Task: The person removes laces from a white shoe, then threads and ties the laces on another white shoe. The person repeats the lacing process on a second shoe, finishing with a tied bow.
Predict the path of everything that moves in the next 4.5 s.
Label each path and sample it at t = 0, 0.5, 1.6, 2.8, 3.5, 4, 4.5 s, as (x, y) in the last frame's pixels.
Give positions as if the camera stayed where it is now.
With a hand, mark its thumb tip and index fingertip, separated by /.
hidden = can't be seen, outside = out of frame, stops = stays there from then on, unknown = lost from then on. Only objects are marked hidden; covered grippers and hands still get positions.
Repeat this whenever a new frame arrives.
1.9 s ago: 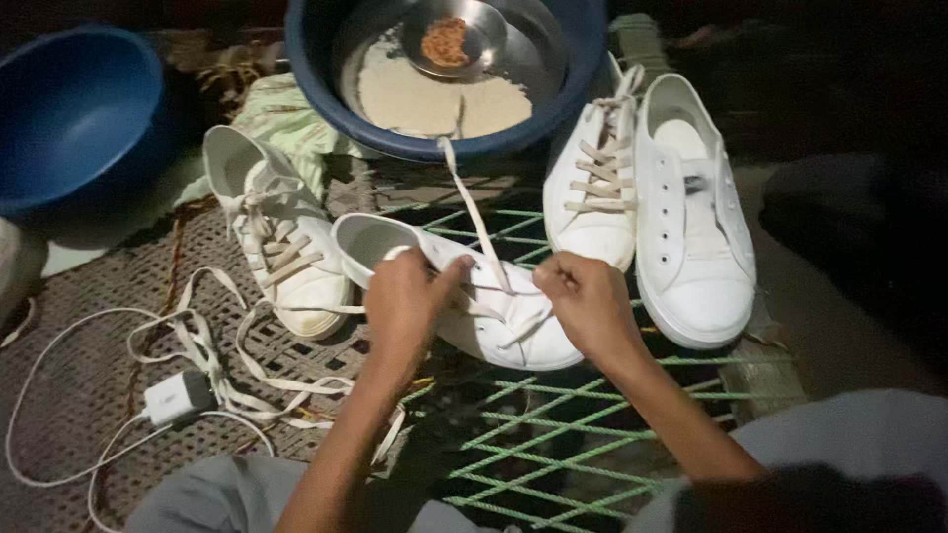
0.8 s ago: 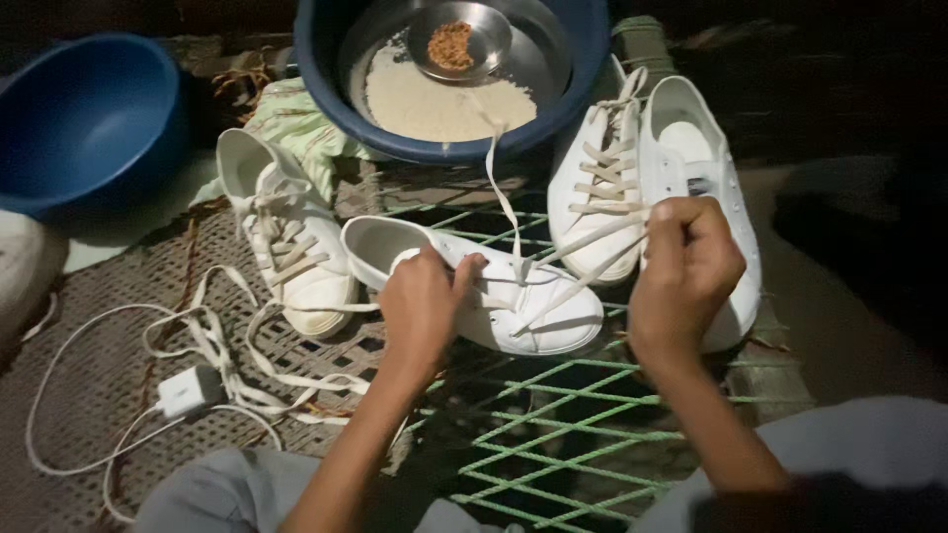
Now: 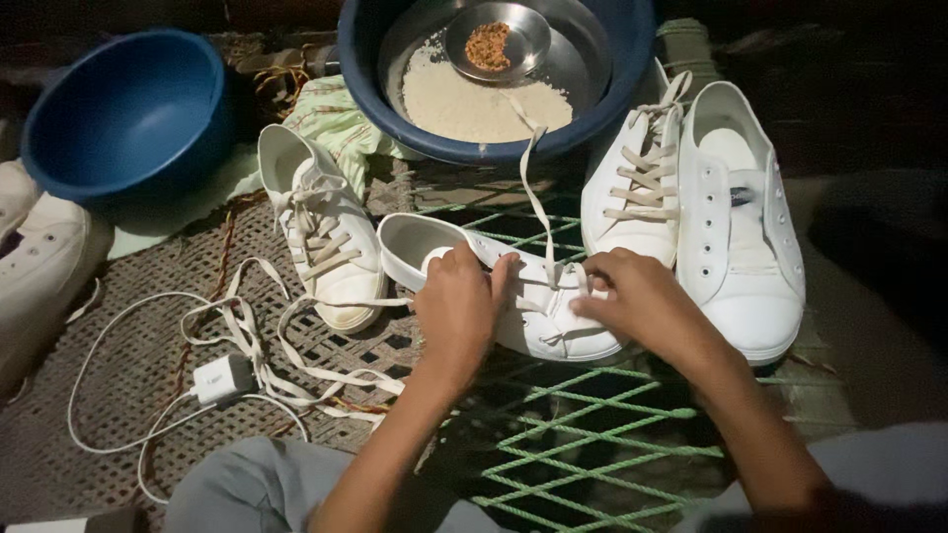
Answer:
white sneaker with metal eyelets: (511, 296) (513, 298) (515, 299) (506, 299) (507, 323) (508, 318) (502, 316)
flat cream shoelace: (560, 289) (601, 290) (557, 286) (576, 274) (635, 279) (663, 267) (558, 309)
left hand: (512, 256)/(470, 266) (510, 259)/(473, 272) (514, 260)/(472, 273) (505, 256)/(470, 272) (506, 283)/(472, 296) (506, 276)/(470, 291) (507, 278)/(478, 299)
right hand: (578, 306)/(586, 272) (605, 262)/(612, 257) (575, 285)/(575, 273) (608, 246)/(610, 237) (721, 218)/(723, 209) (801, 206)/(801, 192) (559, 307)/(550, 288)

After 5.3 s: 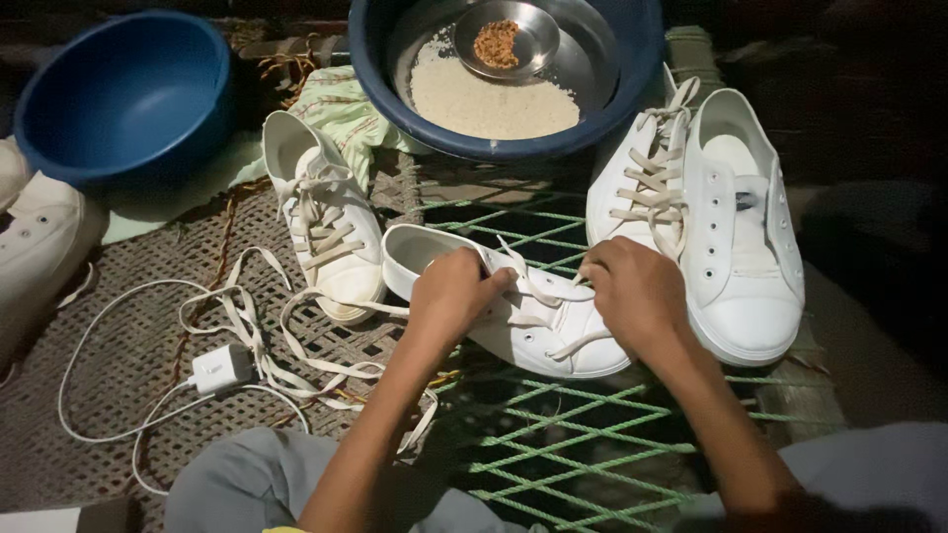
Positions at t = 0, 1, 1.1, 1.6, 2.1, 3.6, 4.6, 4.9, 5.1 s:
flat cream shoelace: (570, 290) (671, 252) (672, 253) (603, 321) (583, 314) (583, 277) (547, 316) (552, 315) (563, 336)
left hand: (511, 275)/(475, 289) (512, 274)/(471, 287) (512, 275)/(474, 288) (513, 274)/(480, 290) (511, 270)/(484, 288) (508, 275)/(468, 287) (508, 249)/(484, 275) (494, 238)/(477, 266) (511, 265)/(490, 260)
right hand: (590, 266)/(592, 264) (784, 203)/(780, 200) (797, 203)/(793, 203) (628, 255)/(639, 221) (578, 273)/(584, 272) (595, 256)/(595, 259) (554, 353)/(563, 328) (568, 341)/(579, 318) (578, 344)/(579, 333)

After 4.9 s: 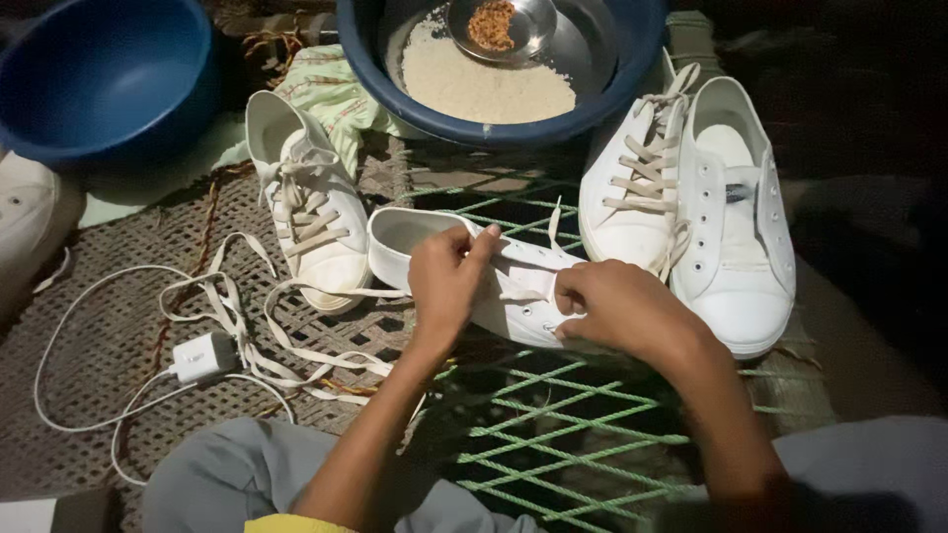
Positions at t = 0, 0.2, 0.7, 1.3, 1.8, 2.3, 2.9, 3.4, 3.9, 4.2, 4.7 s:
flat cream shoelace: (551, 308) (562, 329) (561, 373) (765, 287) (676, 301) (669, 314) (758, 269) (799, 306) (788, 318) (735, 318) (708, 318)
left hand: (494, 229)/(475, 258) (510, 257)/(489, 251) stops
right hand: (567, 335)/(578, 311) (577, 337)/(578, 326) (570, 407)/(584, 409) outside (668, 312)/(687, 276) (616, 322)/(616, 321) (914, 253)/(900, 275) outside (844, 259)/(893, 247) (566, 351)/(581, 315) (610, 332)/(618, 339)

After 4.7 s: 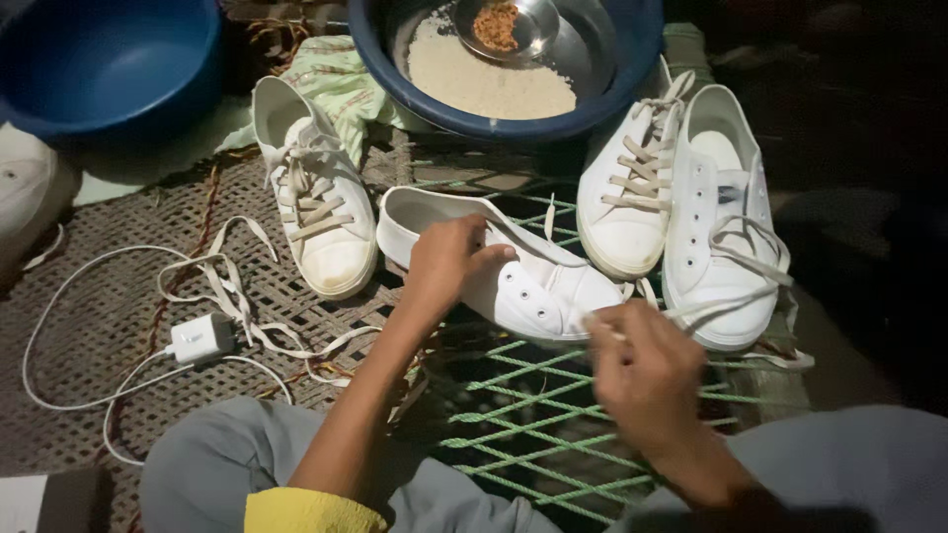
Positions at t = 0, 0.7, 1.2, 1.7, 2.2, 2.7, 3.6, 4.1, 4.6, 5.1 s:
white sneaker with metal eyelets: (505, 268) (512, 267) (482, 269) (482, 269) (482, 269) (482, 269) (516, 250) (503, 260) (480, 266) (477, 260)
flat cream shoelace: (696, 308) (763, 272) (731, 115) (290, 360) (317, 409) (289, 343) stops
left hand: (514, 252)/(477, 245) (528, 252)/(491, 229) (597, 361)/(608, 349) (154, 207)/(163, 223) (96, 197)/(97, 221) (135, 142)/(60, 164) (408, 185)/(392, 202) (496, 232)/(449, 202) (474, 218)/(440, 196) (474, 223)/(429, 188)
right hand: (605, 319)/(612, 326) (774, 258)/(796, 264) (744, 95)/(715, 91) (465, 318)/(491, 260) (418, 373)/(416, 362) (420, 367)/(452, 262) (500, 303)/(572, 255) (486, 314)/(535, 252) (710, 195)/(826, 150) (676, 232)/(722, 220)

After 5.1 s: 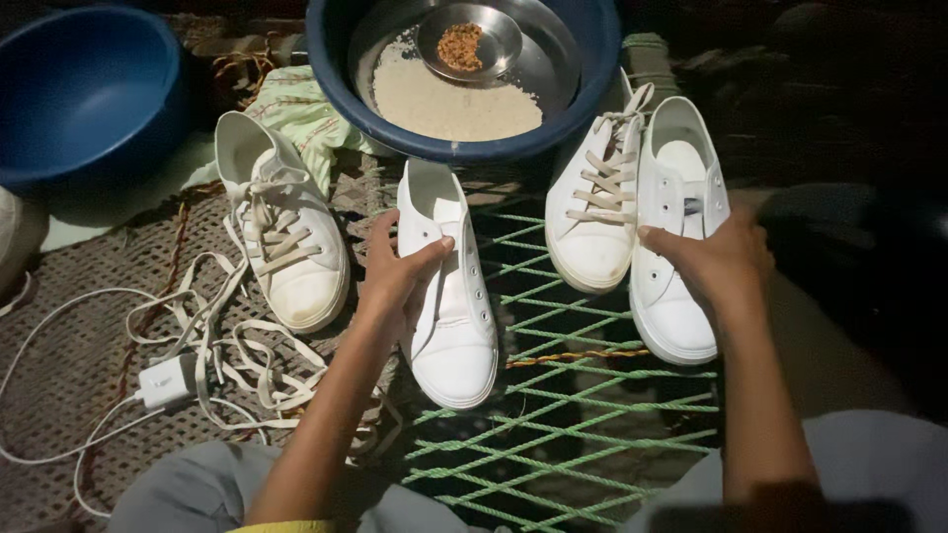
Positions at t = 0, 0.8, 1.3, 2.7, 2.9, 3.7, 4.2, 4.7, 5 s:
white sneaker with metal eyelets: (447, 284) (447, 293) (444, 293) (352, 275) (259, 159) (204, 155) stops
white sneaker with tongue label: (681, 231) (665, 299) (530, 302) (459, 282) (389, 206) (320, 178) stops
white sneaker with beige laces: (283, 224) (283, 224) (283, 224) (244, 227) (222, 311) (206, 229) (486, 337) (444, 322) (450, 315)
left hand: (446, 246)/(402, 213) (430, 248)/(398, 224) (432, 244)/(402, 227) (287, 239)/(236, 220) (195, 274)/(172, 259) (213, 252)/(201, 192) (473, 321)/(498, 292) (475, 284)/(465, 272) (437, 266)/(432, 240)
right hand: (646, 241)/(691, 225) (620, 287)/(709, 249) (511, 294)/(550, 250) (398, 223)/(423, 230) (319, 117)/(341, 111) (522, 293)/(535, 285) (521, 321)/(526, 300) (518, 305)/(530, 295) (523, 306)/(532, 289)

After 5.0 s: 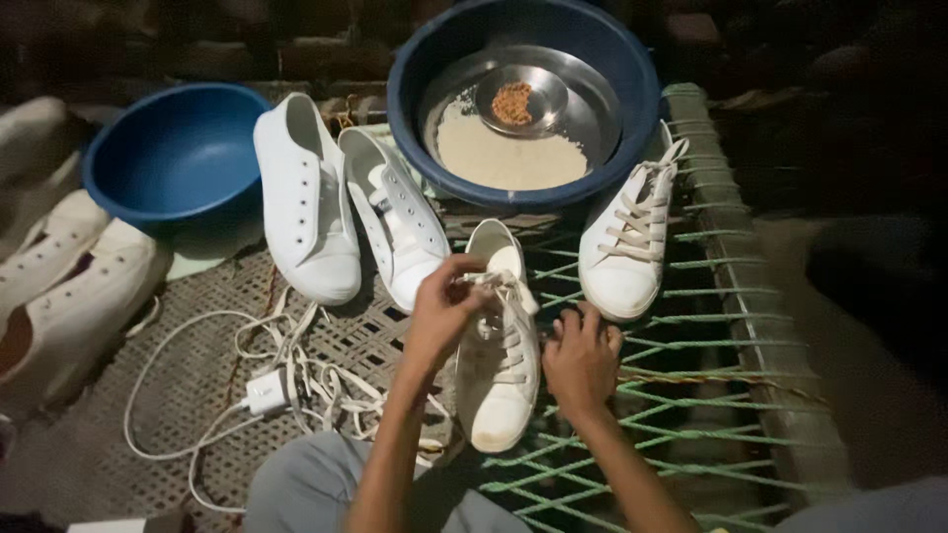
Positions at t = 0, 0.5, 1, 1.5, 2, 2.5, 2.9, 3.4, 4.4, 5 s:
left hand: (484, 294)/(480, 271) (490, 311)/(484, 286) (489, 302)/(487, 278) (489, 315)/(497, 298) (481, 277)/(480, 297) (471, 268)/(479, 291) (485, 275)/(492, 292) (497, 278)/(475, 277) (504, 316)/(501, 297) (493, 311)/(485, 301)
right hand: (558, 332)/(567, 317) (526, 312)/(539, 284) (512, 320)/(524, 302) (542, 311)/(533, 321) (506, 318)/(494, 312) (510, 334)/(513, 329) (514, 304)/(510, 293) (521, 299)/(521, 293) (519, 298)/(517, 285) (512, 298)/(510, 291)

